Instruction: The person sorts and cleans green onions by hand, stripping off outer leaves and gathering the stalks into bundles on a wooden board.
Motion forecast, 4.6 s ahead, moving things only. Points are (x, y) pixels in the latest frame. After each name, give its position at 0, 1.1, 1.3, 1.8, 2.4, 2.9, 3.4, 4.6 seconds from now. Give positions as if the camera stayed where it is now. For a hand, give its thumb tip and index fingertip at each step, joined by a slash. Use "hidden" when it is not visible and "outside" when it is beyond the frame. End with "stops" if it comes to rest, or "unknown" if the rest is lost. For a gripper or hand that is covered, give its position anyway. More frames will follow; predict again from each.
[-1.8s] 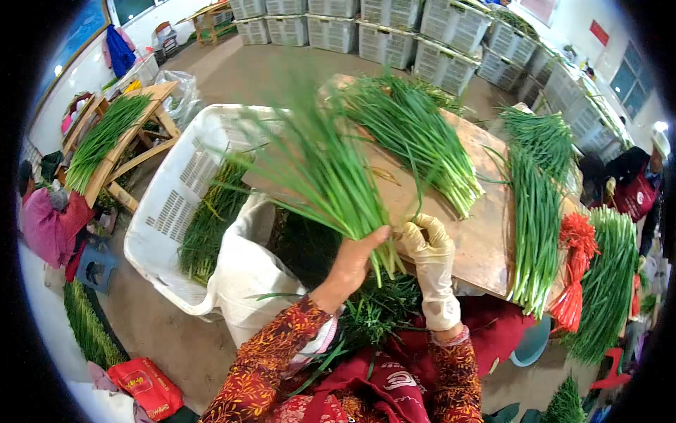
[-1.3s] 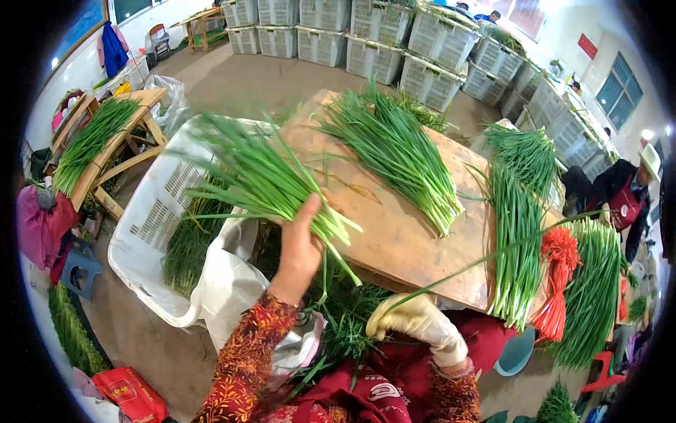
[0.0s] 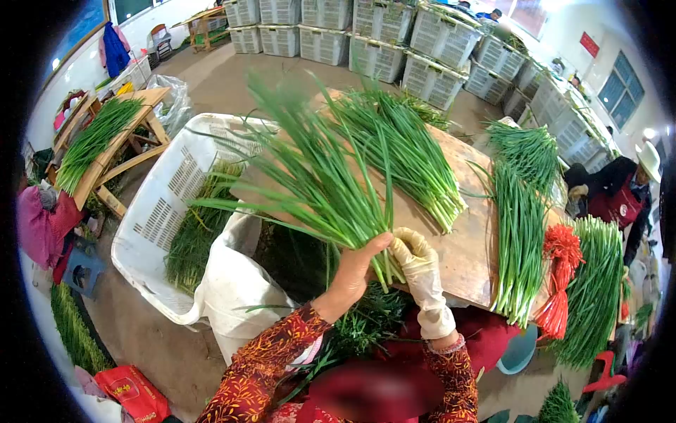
large bunch of green onions: (333, 190) (337, 190) (334, 196) (296, 184) (345, 188) (296, 187) (321, 204) (553, 221)
left hand: (385, 239)/(383, 228) (392, 233)/(398, 231) (388, 239)/(387, 233) (349, 213)/(353, 211) (390, 238)/(387, 228) (351, 216)/(354, 209) (386, 249)/(386, 237) (564, 277)/(561, 271)
right hand: (392, 241)/(393, 236) (404, 241)/(403, 250) (403, 243)/(402, 250) (438, 210)/(447, 209) (406, 258)/(393, 266) (401, 269)/(397, 275) (403, 263)/(401, 255) (530, 338)/(529, 323)

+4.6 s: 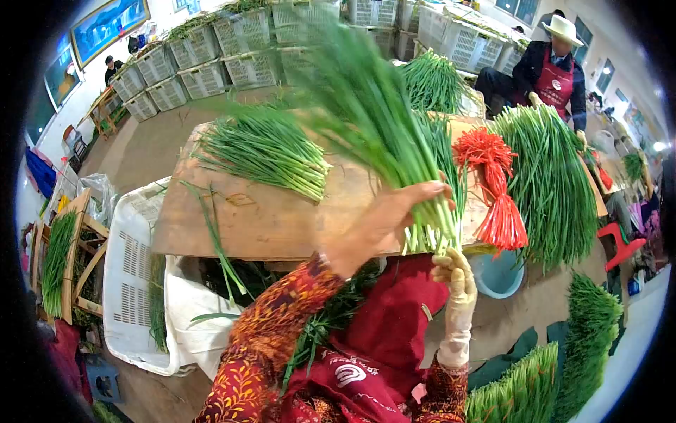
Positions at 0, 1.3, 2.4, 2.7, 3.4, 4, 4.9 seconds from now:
large bunch of green onions: (386, 132) (402, 173) hidden hidden hidden hidden hidden
small bunch of green onions: hidden hidden hidden hidden (199, 210) (175, 221) (207, 198)
left hand: (437, 185)/(442, 179) (344, 314)/(362, 304) (258, 289)/(270, 278) (249, 232)/(263, 220) (229, 237)/(235, 219) (190, 231)/(202, 224) (238, 230)/(246, 232)
right hand: (455, 269)/(450, 251) (403, 201)/(403, 171) (282, 196)/(287, 186) (260, 205)/(269, 208) (246, 222)/(247, 213) (241, 289)/(244, 284) (243, 233)/(248, 226)

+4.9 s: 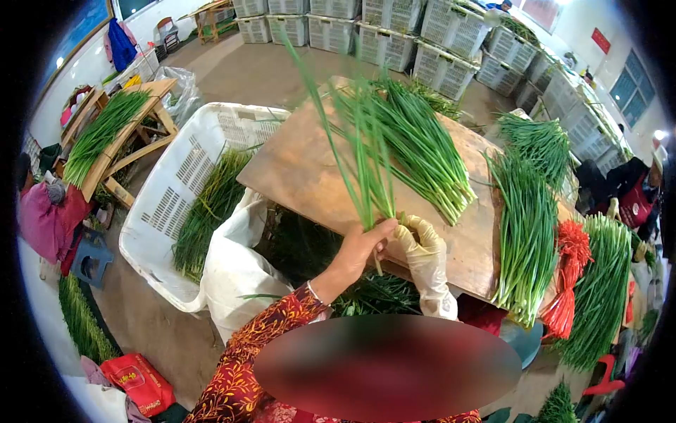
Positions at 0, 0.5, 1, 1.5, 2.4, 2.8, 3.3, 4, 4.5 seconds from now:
small bunch of green onions: (367, 169) (317, 159) (332, 159) (364, 160) (372, 166) (346, 161) (337, 157) (321, 153) (331, 145)
left hand: (391, 223)/(394, 226) (343, 193)/(350, 194) (348, 193)/(358, 195) (391, 194)/(391, 197) (389, 214)/(390, 215) (366, 193)/(379, 197) (375, 196)/(378, 198) (355, 185)/(357, 194) (355, 176)/(349, 186)
right hand: (399, 229)/(402, 223) (412, 241)/(413, 242) (470, 185)/(475, 186) (420, 228)/(407, 234) (401, 219)/(400, 220) (389, 281)/(391, 278) (384, 223)/(391, 208) (390, 237)/(398, 227) (359, 323)/(362, 319)

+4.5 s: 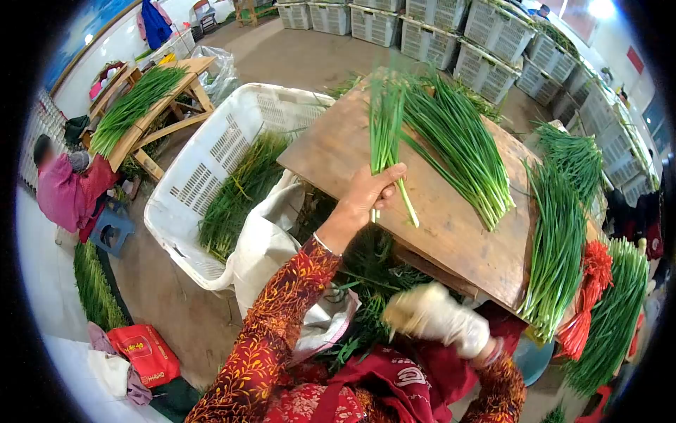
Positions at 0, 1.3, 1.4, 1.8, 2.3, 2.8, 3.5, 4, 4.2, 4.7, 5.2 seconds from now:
small bunch of green onions: (384, 135) (360, 145) (344, 139) (370, 161) (402, 165) (408, 171) (407, 168) (384, 156) (370, 150) (322, 135) (388, 177)
left hand: (406, 170)/(398, 179) (392, 169)/(400, 181) (379, 159)/(382, 166) (401, 186)/(398, 193) (429, 204)/(429, 205) (428, 208)/(425, 213) (425, 210)/(430, 209) (404, 189)/(404, 188) (393, 184)/(399, 185) (358, 155)/(365, 145) (430, 219)/(430, 224)
right hand: (391, 320)/(394, 316) (444, 271)/(428, 269) (411, 328)/(404, 316) (495, 210)/(499, 208) (469, 224)/(463, 222) (450, 231)/(449, 228) (444, 228)/(440, 231) (467, 268)/(463, 261) (409, 332)/(414, 320) (490, 214)/(496, 209) (436, 242)/(438, 240)

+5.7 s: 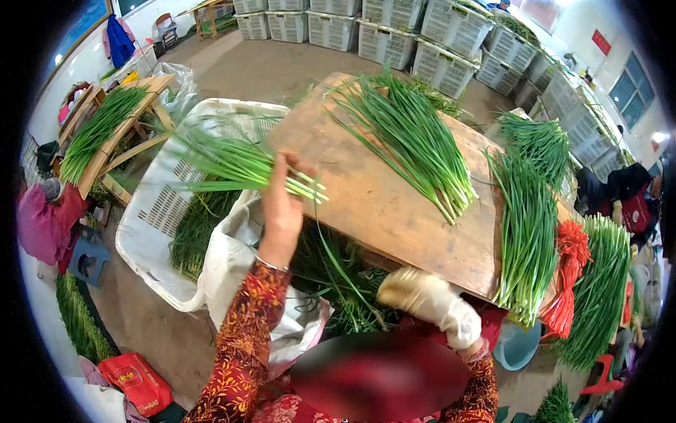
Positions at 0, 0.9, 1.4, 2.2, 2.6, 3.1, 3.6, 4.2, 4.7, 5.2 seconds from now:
small bunch of green onions: (238, 164) (332, 169) (360, 167) (346, 170) (345, 170) (345, 172) (301, 152) (330, 172) (354, 168) (353, 174)
left hand: (280, 157)/(291, 155) (381, 204)/(385, 205) (399, 210)/(405, 206) (392, 218)/(392, 212) (394, 220)/(394, 212) (387, 215)/(396, 212) (340, 165)/(346, 158) (379, 203)/(384, 202) (398, 208)/(403, 210) (396, 216)/(401, 215)
right hand: (386, 298)/(386, 288) (453, 206)/(459, 205) (410, 237)/(411, 236) (404, 198)/(400, 195) (400, 194)/(399, 195) (403, 205)/(405, 197) (386, 315)/(376, 306) (456, 185)/(460, 188) (415, 225)/(407, 226) (406, 223)/(409, 221)

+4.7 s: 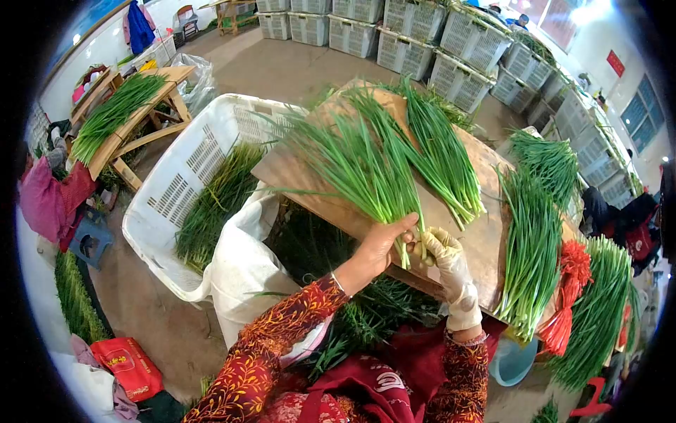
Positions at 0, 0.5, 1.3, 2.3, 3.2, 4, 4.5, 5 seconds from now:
small bunch of green onions: (372, 174) (371, 180) (330, 184) (356, 174) (366, 172) (352, 179) (369, 177) (359, 174)
left hand: (411, 217)/(415, 219) (409, 223)/(413, 223) (386, 216)/(390, 219) (404, 217)/(404, 215) (404, 229)/(409, 227) (378, 225)/(383, 220) (393, 226)/(402, 223) (402, 221)/(407, 225)
right hand: (426, 234)/(418, 234) (417, 231)/(420, 229) (424, 232)/(431, 234) (460, 208)/(456, 210) (408, 219)/(410, 214) (390, 363)/(391, 355) (408, 259)/(410, 254) (434, 234)/(443, 237)

